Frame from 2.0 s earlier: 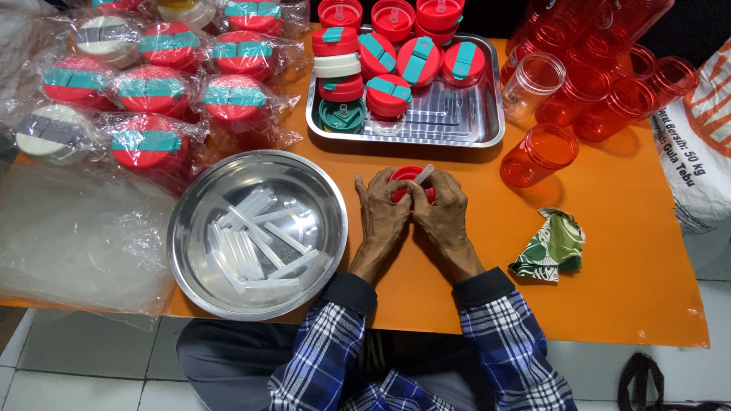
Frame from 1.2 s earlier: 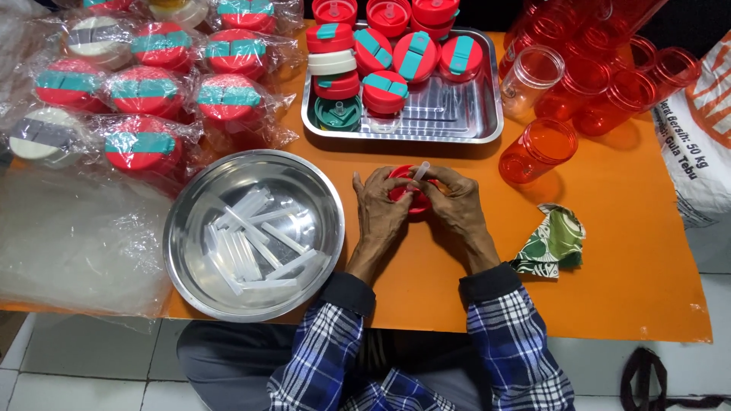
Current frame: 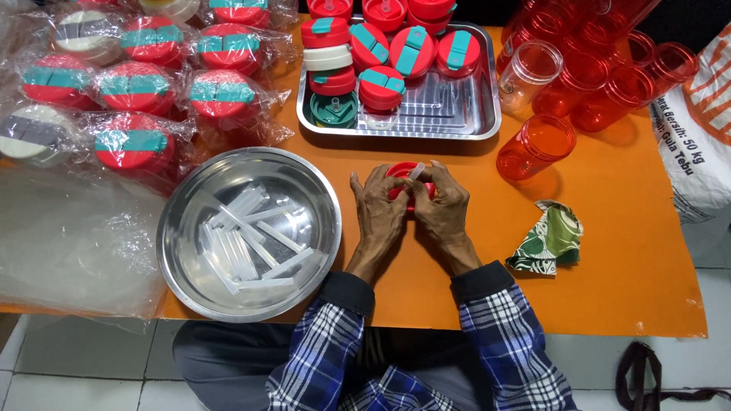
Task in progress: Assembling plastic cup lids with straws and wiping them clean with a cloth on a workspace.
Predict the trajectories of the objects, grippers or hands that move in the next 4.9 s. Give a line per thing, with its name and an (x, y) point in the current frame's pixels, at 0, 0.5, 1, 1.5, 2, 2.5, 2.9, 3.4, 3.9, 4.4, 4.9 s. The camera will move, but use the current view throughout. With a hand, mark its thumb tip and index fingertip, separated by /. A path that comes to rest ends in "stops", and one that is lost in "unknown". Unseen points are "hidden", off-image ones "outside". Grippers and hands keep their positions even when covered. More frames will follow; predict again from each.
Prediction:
translucent plastic straw: (413, 174) (417, 176) (419, 178) (420, 168) (402, 148) (411, 151) (414, 164) (428, 151) (424, 166) (416, 167) (408, 168)
red cup lid with teal flap: (409, 185) (409, 185) (409, 190) (406, 193) (390, 180) (390, 180) (395, 178) (392, 176) (400, 178) (401, 177) (395, 183)
green and white patterned cloth: (547, 239) (547, 239) (547, 239) (547, 239) (443, 236) (486, 167) (440, 145) (416, 158) (449, 146) (429, 153) (422, 162)
left hand: (408, 188)/(411, 185) (411, 197)/(405, 174) (416, 216)/(399, 167) (421, 217)/(392, 162) (395, 189)/(376, 158) (403, 192)/(372, 159) (411, 196)/(378, 153) (416, 198)/(378, 150) (430, 204)/(389, 151) (418, 195)/(385, 153) (369, 162)/(393, 165)
right hand: (406, 177)/(411, 174) (410, 180)/(415, 171) (405, 187)/(420, 172) (488, 227)/(520, 205) (438, 270)/(447, 234) (477, 175)/(492, 162) (446, 170)/(435, 148) (426, 185)/(408, 167) (454, 171)/(443, 149) (438, 181)/(427, 160) (426, 184)/(417, 168)

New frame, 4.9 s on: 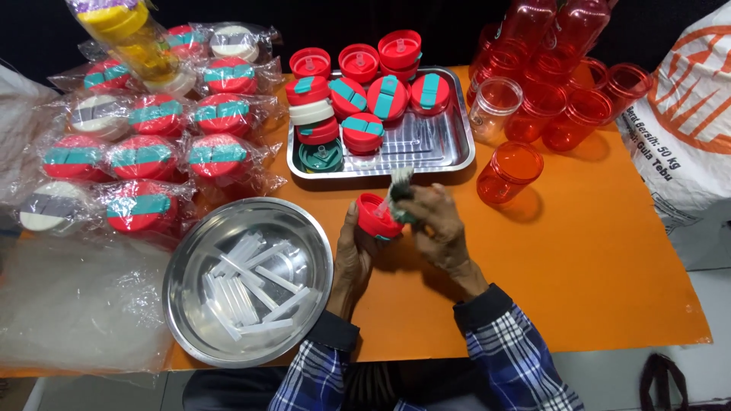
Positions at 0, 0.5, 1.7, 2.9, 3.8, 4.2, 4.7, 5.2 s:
translucent plastic straw: (388, 203) (397, 204) (398, 189) (408, 194) (386, 195) (394, 198) (390, 195) (420, 196)
red cup lid with teal flap: (378, 218) (378, 223) (380, 217) (391, 219) (381, 222) (385, 224) (383, 222) (395, 228)
green and white patterned cloth: (402, 196) (409, 196) (437, 177) (421, 190) (456, 245) (487, 260) stops
transparent red cup: (509, 172) (509, 172) (509, 172) (509, 172) (509, 172) (509, 172) (498, 172) (466, 182)
left hand: (351, 202)/(375, 202) (346, 203)/(370, 205) (355, 202)/(369, 207) (401, 235)/(370, 201) (399, 238)/(366, 200) (404, 242)/(369, 201) (401, 237)/(363, 200) (419, 242)/(377, 206)
right hand: (408, 216)/(396, 203) (419, 206)/(415, 200) (436, 193)/(430, 186) (420, 197)/(414, 202) (457, 230)/(459, 214) (519, 212)/(537, 217) (476, 180)/(527, 140) (444, 198)/(484, 156)

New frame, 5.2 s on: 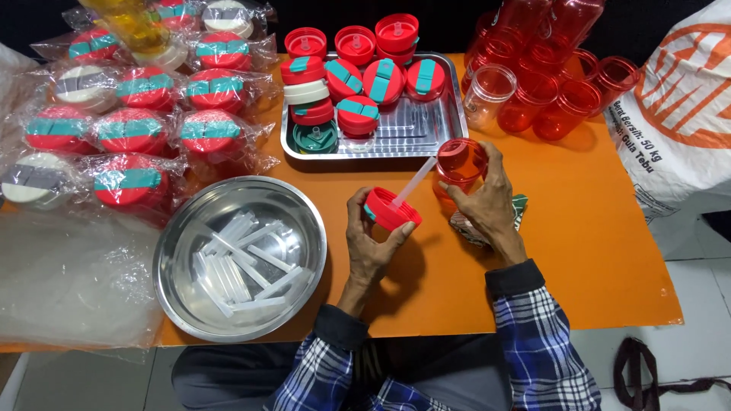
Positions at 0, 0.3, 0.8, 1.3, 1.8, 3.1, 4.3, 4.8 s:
translucent plastic straw: (416, 180) (417, 165) hidden hidden hidden hidden hidden hidden
red cup lid with teal flap: (391, 211) (379, 188) (385, 155) (403, 169) (399, 170) (393, 170) stops
transparent red cup: (460, 169) (429, 177) (409, 189) (407, 197) (400, 198) (387, 199) stops
left hand: (414, 225)/(373, 190) (411, 210)/(355, 165) (403, 181)/(374, 118) (410, 199)/(404, 140) (416, 204)/(374, 123) (414, 197)/(371, 162) stops
right hand: (439, 183)/(479, 143) (410, 198)/(452, 152) (386, 197)/(415, 158) (385, 207)/(414, 165) (428, 184)/(446, 137) (394, 200)/(377, 144) (369, 192)/(396, 150) (368, 185)/(405, 156)

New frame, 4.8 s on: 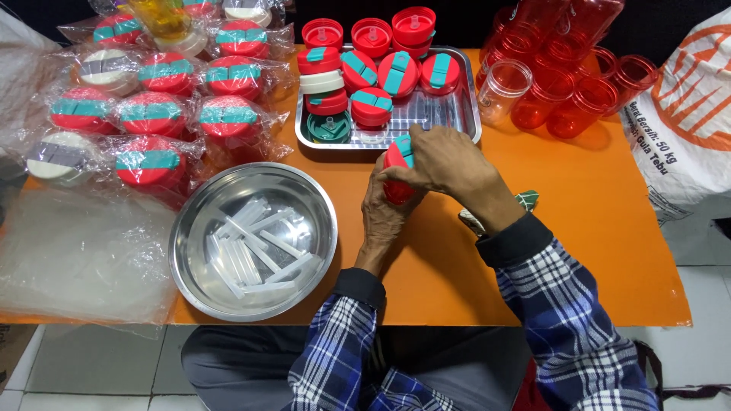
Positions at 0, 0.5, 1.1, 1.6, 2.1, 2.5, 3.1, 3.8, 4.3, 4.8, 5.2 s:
right hand: (382, 173)/(420, 147) (426, 190)/(392, 138) (385, 164)/(427, 139) (396, 188)/(408, 132) (405, 206)/(390, 123) (390, 195)/(415, 137) (406, 199)/(412, 125) (406, 196)/(412, 125) (409, 194)/(409, 126) (401, 191)/(422, 128) (403, 190)/(427, 128)

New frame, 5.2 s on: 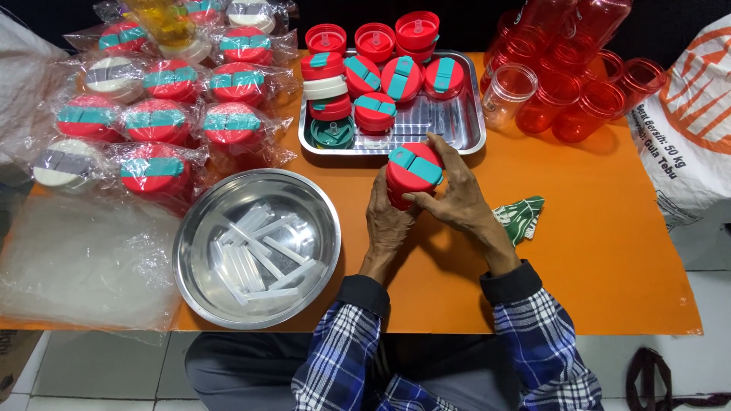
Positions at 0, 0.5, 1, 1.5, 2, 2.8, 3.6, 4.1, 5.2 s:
red cup lid with teal flap: (415, 168) (414, 168) (412, 169) (442, 167) (460, 167) stops
transparent red cup: (402, 198) (401, 198) (402, 197) (427, 196) (445, 195) stops
left hand: (425, 193)/(391, 163) (425, 195)/(390, 164) (417, 195)/(387, 165) (429, 214)/(415, 169) (432, 219)/(425, 174) (411, 248)/(409, 251) (108, 342)/(65, 335) (114, 334)/(99, 317) (138, 315)/(127, 307)
right hand: (405, 196)/(429, 133) (402, 197)/(435, 132) (392, 205)/(438, 137) (400, 197)/(437, 169) (429, 195)/(469, 171) (444, 227)/(456, 216) (174, 305)/(141, 281) (169, 292)/(168, 287) (130, 265)/(102, 264)

